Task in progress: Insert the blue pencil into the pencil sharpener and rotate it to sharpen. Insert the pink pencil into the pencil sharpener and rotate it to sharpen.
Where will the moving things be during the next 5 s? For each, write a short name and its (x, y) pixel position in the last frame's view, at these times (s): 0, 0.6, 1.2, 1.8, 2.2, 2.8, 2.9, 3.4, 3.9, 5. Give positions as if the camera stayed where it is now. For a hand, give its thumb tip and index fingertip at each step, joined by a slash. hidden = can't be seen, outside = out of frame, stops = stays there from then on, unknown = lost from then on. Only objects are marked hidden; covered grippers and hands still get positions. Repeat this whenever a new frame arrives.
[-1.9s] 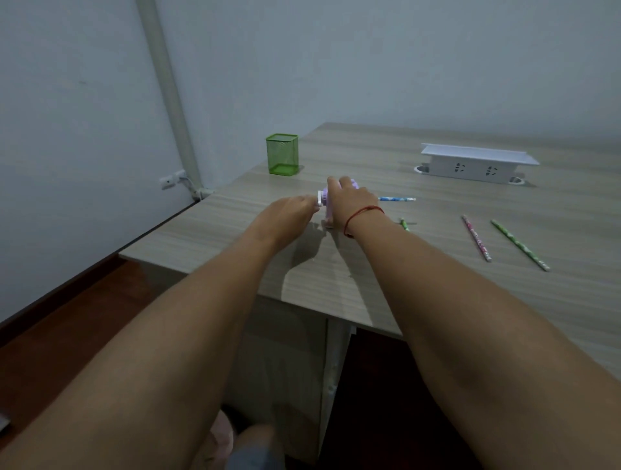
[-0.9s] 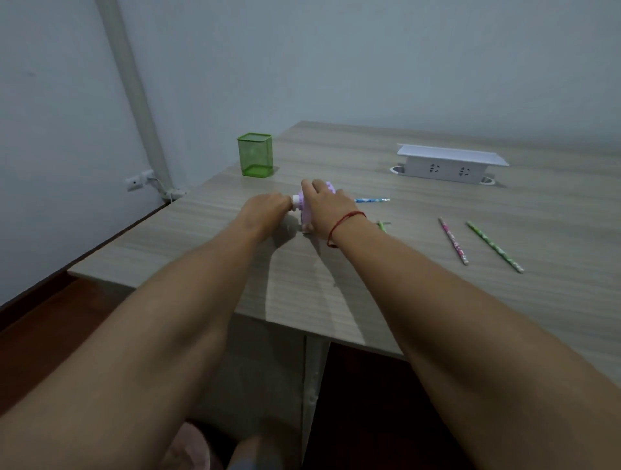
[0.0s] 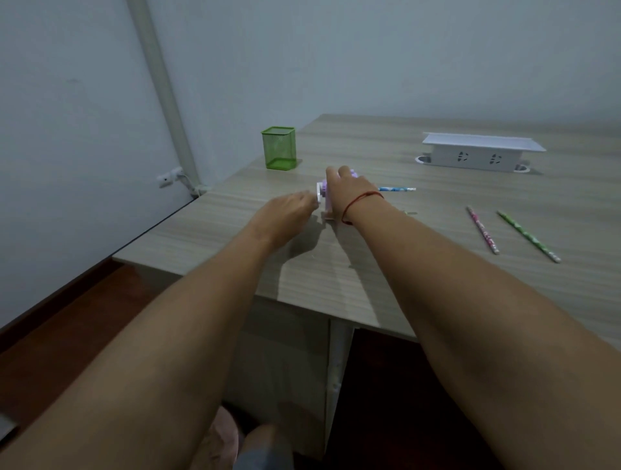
pink-purple crank pencil sharpener: (335, 195) (336, 194) (335, 194) (334, 194) (335, 193) (342, 193) (341, 192) (347, 202) (356, 208) (371, 214)
blue patterned pencil: (391, 189) (391, 189) (391, 189) (391, 189) (391, 189) (387, 187) (386, 189) (382, 199) (435, 204) (450, 248)
pink patterned pencil: (482, 230) (482, 230) (482, 230) (482, 230) (482, 230) (482, 230) (482, 230) (482, 230) hidden (460, 219)
left hand: (311, 207)/(311, 204) (306, 167)/(311, 164) (312, 202)/(313, 196) (312, 211)/(308, 212) (310, 211)/(312, 214) (314, 181)/(315, 184) (324, 167)/(323, 166) (342, 176)/(340, 192) (350, 185)/(347, 188) (361, 190)/(364, 191)
right hand: (329, 208)/(331, 178) (328, 192)/(333, 176) (329, 205)/(332, 180) (329, 195)/(332, 174) (332, 201)/(332, 176) (378, 183)/(372, 180) (379, 182)/(373, 181) (379, 190)/(374, 189) (448, 204)/(445, 195) (482, 223)/(474, 217)

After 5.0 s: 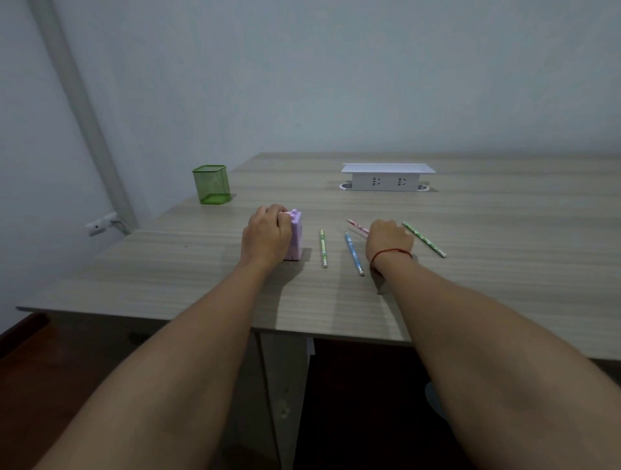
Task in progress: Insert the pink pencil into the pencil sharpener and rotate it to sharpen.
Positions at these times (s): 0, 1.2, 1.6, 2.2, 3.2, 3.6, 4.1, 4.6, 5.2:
pink-purple crank pencil sharpener: (291, 235) (291, 234) (292, 233) (286, 233) (278, 233) stops
pink patterned pencil: (368, 232) (327, 228) (323, 227) (333, 219) stops
left hand: (278, 214)/(284, 215) (277, 212)/(282, 215) (278, 212)/(281, 216) (272, 207)/(274, 203) (256, 251)/(257, 255) (245, 206)/(249, 206) (239, 235)/(253, 226) (250, 262)/(256, 260) (248, 234)/(254, 229)
right hand: (384, 232)/(380, 229) (344, 225)/(341, 227) (332, 223)/(328, 225) (299, 238)/(286, 203) (271, 249)/(271, 221) (273, 242)/(273, 216) (271, 250)/(272, 218) stops

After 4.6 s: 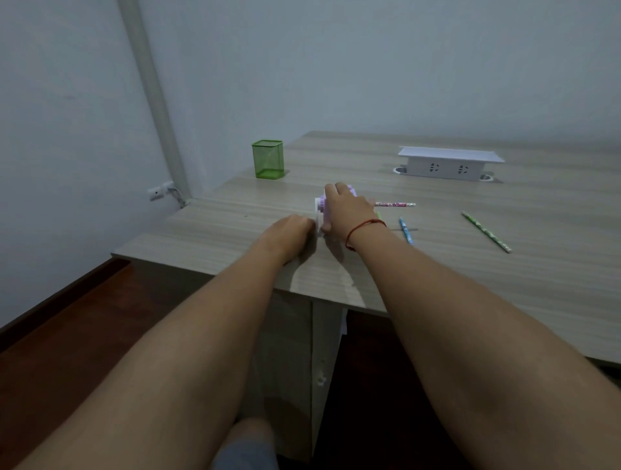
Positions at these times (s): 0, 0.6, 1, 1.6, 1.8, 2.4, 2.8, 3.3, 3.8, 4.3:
left hand: (306, 236)/(311, 235) (305, 209)/(311, 205) (299, 189)/(306, 188) (309, 229)/(311, 227) (309, 228)/(311, 228) (299, 201)/(303, 200) (308, 180)/(307, 179) (308, 229)/(310, 227) (305, 211)/(307, 207) (307, 184)/(307, 182)
right hand: (324, 228)/(329, 197) (322, 227)/(328, 193) (323, 226)/(328, 195) (325, 214)/(329, 193) (321, 217)/(328, 194) (318, 223)/(328, 191) (324, 219)/(329, 192) (323, 216)/(326, 194) (318, 220)/(327, 188) (328, 211)/(330, 189)

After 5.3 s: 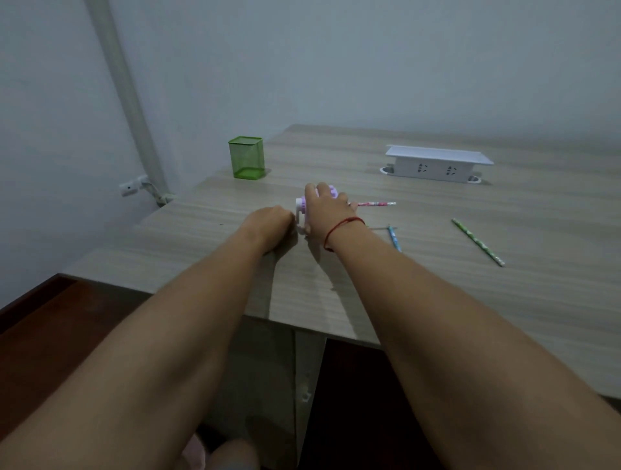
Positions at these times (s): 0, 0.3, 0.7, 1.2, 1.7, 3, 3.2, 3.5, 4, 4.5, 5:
left hand: (290, 227)/(287, 228) (291, 176)/(292, 177) (290, 208)/(292, 203) (289, 226)/(289, 228) (287, 189)/(291, 190) (285, 185)/(287, 188) (289, 178)/(289, 178) (290, 193)/(288, 195) (295, 223)/(290, 225) (286, 204)/(286, 204) (289, 180)/(285, 184)
right hand: (310, 228)/(312, 193) (313, 215)/(315, 190) (307, 231)/(312, 193) (309, 219)/(312, 192) (312, 219)/(315, 192) (309, 223)/(312, 190) stops

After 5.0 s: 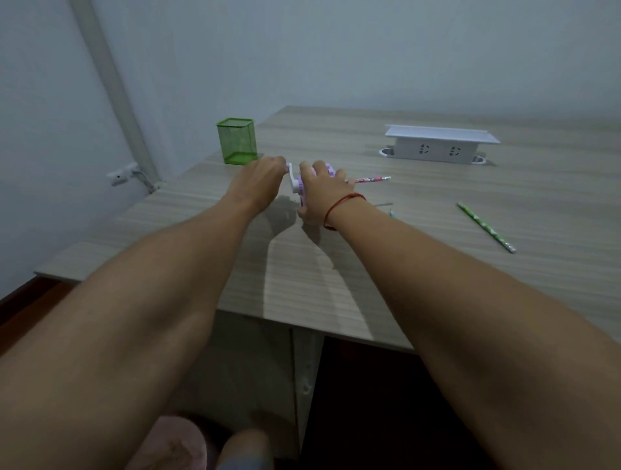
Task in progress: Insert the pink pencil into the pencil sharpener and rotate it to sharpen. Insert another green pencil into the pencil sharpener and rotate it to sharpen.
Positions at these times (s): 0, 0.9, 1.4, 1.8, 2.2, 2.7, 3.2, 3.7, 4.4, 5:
pink-purple crank pencil sharpener: (311, 191) (313, 189) (312, 189) (317, 190) (310, 202) (313, 212) (316, 212) (336, 219) stops
pink patterned pencil: (367, 179) (367, 179) (367, 179) (361, 174) (357, 192) (356, 209) (398, 208) (419, 231) (418, 242) (412, 242)
green patterned pencil: (486, 228) (486, 228) (486, 228) (486, 228) (486, 228) (486, 228) (486, 228) (486, 228) (486, 228) (461, 223)
left hand: (282, 164)/(278, 169) (288, 205)/(286, 202) (287, 202)/(285, 204) (284, 208)/(287, 211) (275, 191)/(276, 168) (308, 179)/(314, 198) (311, 178)/(313, 191) (330, 180)/(331, 195) (331, 182)/(330, 198) (330, 181)/(327, 199)
right hand: (303, 208)/(306, 172) (301, 206)/(304, 176) (302, 206)/(304, 172) (352, 173)/(347, 171) (347, 188)/(344, 187) (354, 195)/(349, 190) (407, 210)/(406, 199) (420, 221)/(421, 221) (418, 218)/(419, 219) (479, 218)/(471, 213)

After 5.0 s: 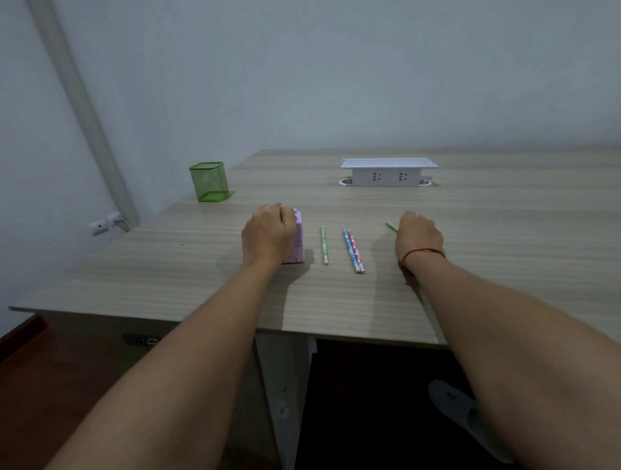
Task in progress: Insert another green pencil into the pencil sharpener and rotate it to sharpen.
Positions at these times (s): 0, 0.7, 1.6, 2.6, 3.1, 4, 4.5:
pink-purple crank pencil sharpener: (292, 236) (291, 236) (290, 236) (280, 236) stops
green patterned pencil: (404, 234) (330, 226) (321, 226) (336, 222) stops
left hand: (282, 204)/(282, 221) (282, 205)/(284, 220) (284, 208)/(285, 219) (257, 253)/(261, 253) (257, 243)/(258, 240) (241, 237)/(256, 229) (256, 261)/(259, 258)
right hand: (415, 227)/(410, 224) (349, 220)/(337, 219) (325, 221)/(314, 225) (270, 261)/(269, 206) (273, 260)/(271, 219) stops

